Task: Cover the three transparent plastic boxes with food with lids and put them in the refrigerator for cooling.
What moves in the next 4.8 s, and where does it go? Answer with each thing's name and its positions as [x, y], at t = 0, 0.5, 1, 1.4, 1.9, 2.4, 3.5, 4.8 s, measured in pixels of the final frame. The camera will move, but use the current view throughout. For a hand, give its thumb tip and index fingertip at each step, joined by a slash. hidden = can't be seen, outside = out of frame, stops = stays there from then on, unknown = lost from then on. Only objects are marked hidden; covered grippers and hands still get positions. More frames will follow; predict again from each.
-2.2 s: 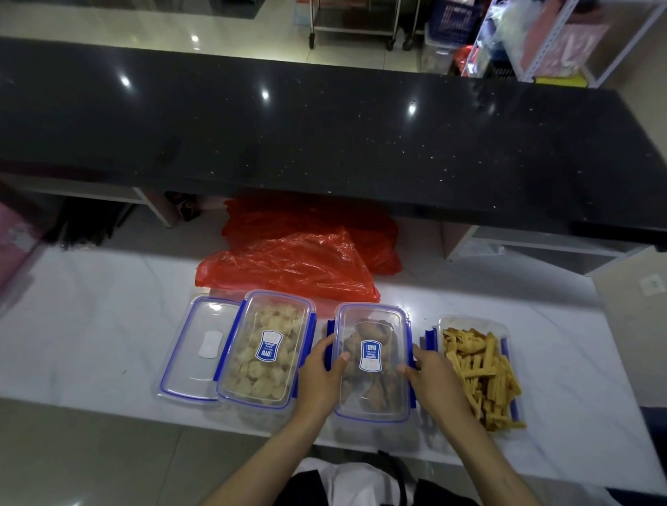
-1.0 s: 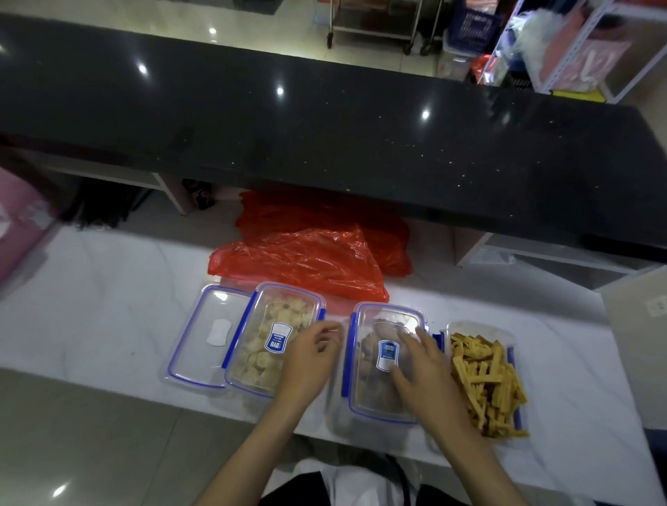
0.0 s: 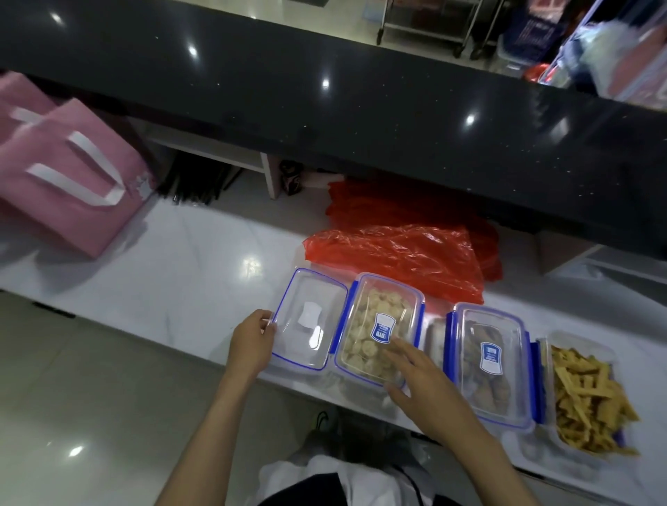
clear lid with blue rim: [307, 318] [330, 327] [470, 352] [587, 406] [556, 379] [527, 360] [537, 354] [601, 400]
left hand: [271, 325]/[271, 319] [333, 331]/[329, 317] [481, 404]/[482, 373] [553, 395]/[543, 372] [525, 369]/[525, 355] [504, 344]/[489, 326] [512, 336]/[501, 311] [571, 384]/[562, 361]
right hand: [386, 381]/[378, 345] [356, 354]/[349, 334] [494, 364]/[486, 347] [646, 425]/[629, 404] [632, 416]/[636, 397] [629, 377]/[631, 376] [598, 389]/[592, 378] [666, 415]/[656, 400]

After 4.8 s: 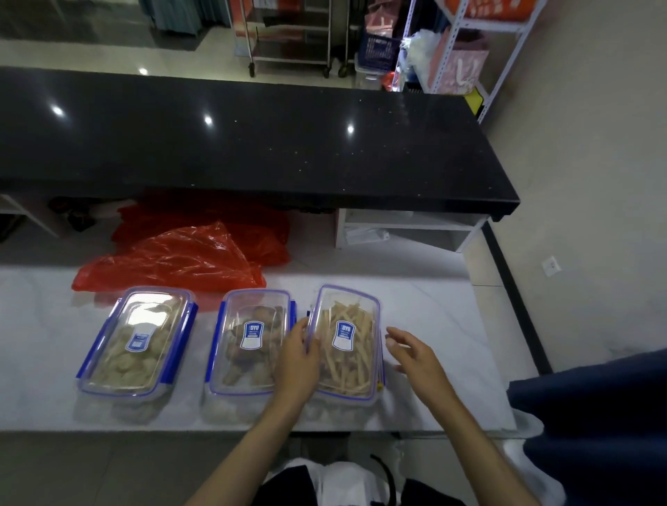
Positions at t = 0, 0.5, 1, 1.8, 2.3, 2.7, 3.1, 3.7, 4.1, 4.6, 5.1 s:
clear plastic box of yellow tofu sticks: [346, 351] [346, 351] [346, 351] [348, 348] [347, 348] [352, 352] [357, 354] [358, 363] stops
clear lid with blue rim: [344, 342] [342, 346] [341, 337] [346, 343] [347, 343] [352, 347] [358, 348] [358, 357] stops
left hand: [313, 336]/[312, 318] [326, 343]/[333, 329] [339, 339]/[336, 319] [336, 346]/[329, 323] [320, 348]/[325, 324] [323, 356]/[326, 341] [330, 330]/[330, 330] [333, 340]/[333, 332] [328, 339]/[326, 336] [335, 362]/[314, 348] [335, 360]/[325, 351]
right hand: [389, 338]/[386, 328] [374, 353]/[375, 333] [377, 346]/[374, 325] [376, 360]/[379, 337] [375, 360]/[380, 339] [377, 367]/[387, 350] [388, 341]/[391, 337] [387, 345]/[396, 336] [384, 343]/[384, 350] [386, 343]/[384, 340] [388, 345]/[385, 340]

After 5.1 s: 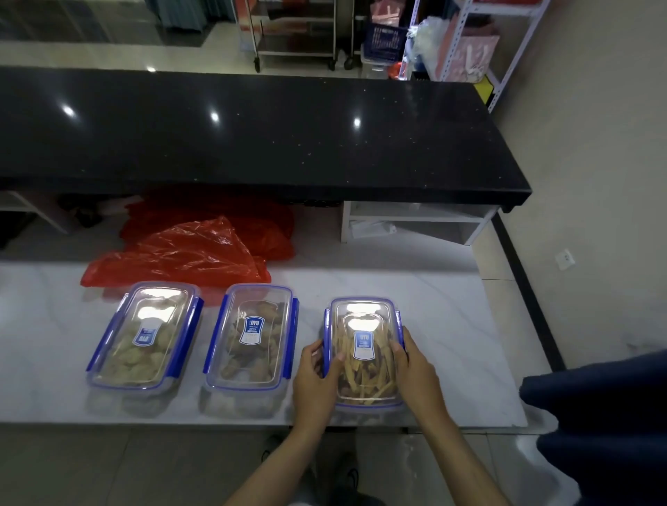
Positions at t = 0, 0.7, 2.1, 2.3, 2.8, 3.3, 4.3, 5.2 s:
clear plastic box of yellow tofu sticks: [364, 356] [373, 393] outside outside outside outside hidden outside
clear lid with blue rim: [364, 351] [389, 392] outside outside outside outside outside outside
left hand: [341, 356]/[332, 346] [355, 400]/[358, 362] outside outside outside outside outside outside
right hand: [396, 340]/[392, 335] [418, 421]/[419, 411] outside outside outside outside unknown

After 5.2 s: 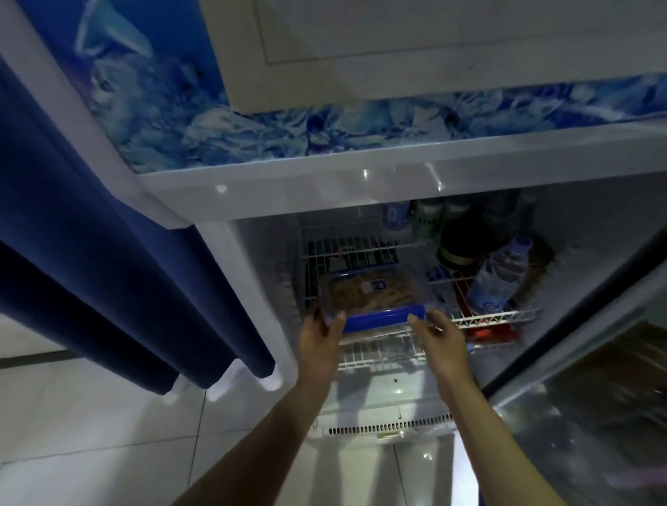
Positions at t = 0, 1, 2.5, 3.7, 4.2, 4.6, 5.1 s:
clear plastic box of yellow tofu sticks: [373, 297] [349, 244] [341, 237] stops
clear lid with blue rim: [373, 289] [349, 236] hidden hidden hidden hidden hidden
left hand: [341, 311]/[333, 308] [347, 278]/[339, 250] outside unknown
right hand: [411, 316]/[414, 312] [373, 276]/[384, 245] outside unknown

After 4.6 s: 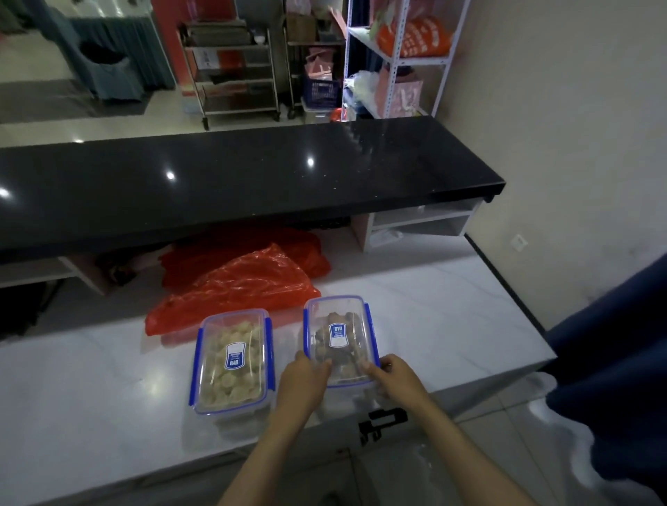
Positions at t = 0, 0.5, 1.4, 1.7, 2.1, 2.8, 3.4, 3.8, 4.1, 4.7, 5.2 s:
lidded clear box of brown food: [340, 341] [503, 399] outside outside outside outside outside stops
left hand: [327, 360]/[310, 361] [483, 414]/[458, 406] outside outside outside outside outside outside outside [350, 453]/[352, 431] [290, 413]/[285, 398]
right hand: [360, 362]/[371, 368] [536, 444]/[537, 444] outside outside outside outside outside outside outside [451, 445]/[452, 445] [318, 367]/[319, 366]

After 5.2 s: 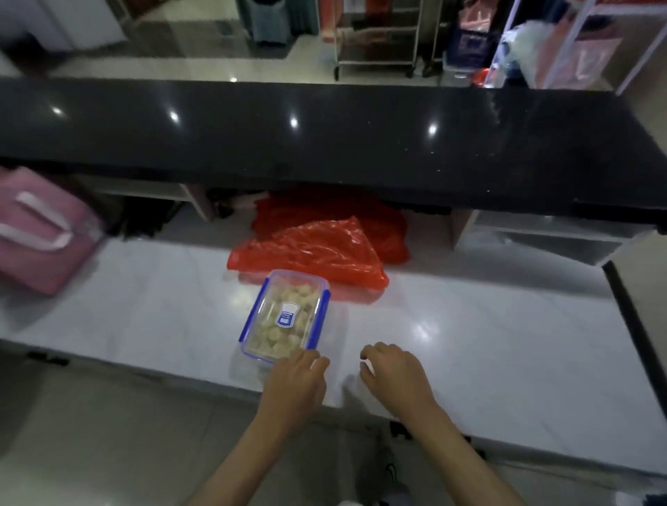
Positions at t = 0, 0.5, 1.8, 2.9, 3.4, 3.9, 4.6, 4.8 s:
lidded clear box of pale food balls: [286, 317] [292, 319] outside hidden hidden hidden hidden hidden
left hand: [321, 389]/[321, 374] [256, 336]/[254, 318] outside unknown
right hand: [361, 361]/[363, 358] [297, 337]/[314, 343] outside unknown

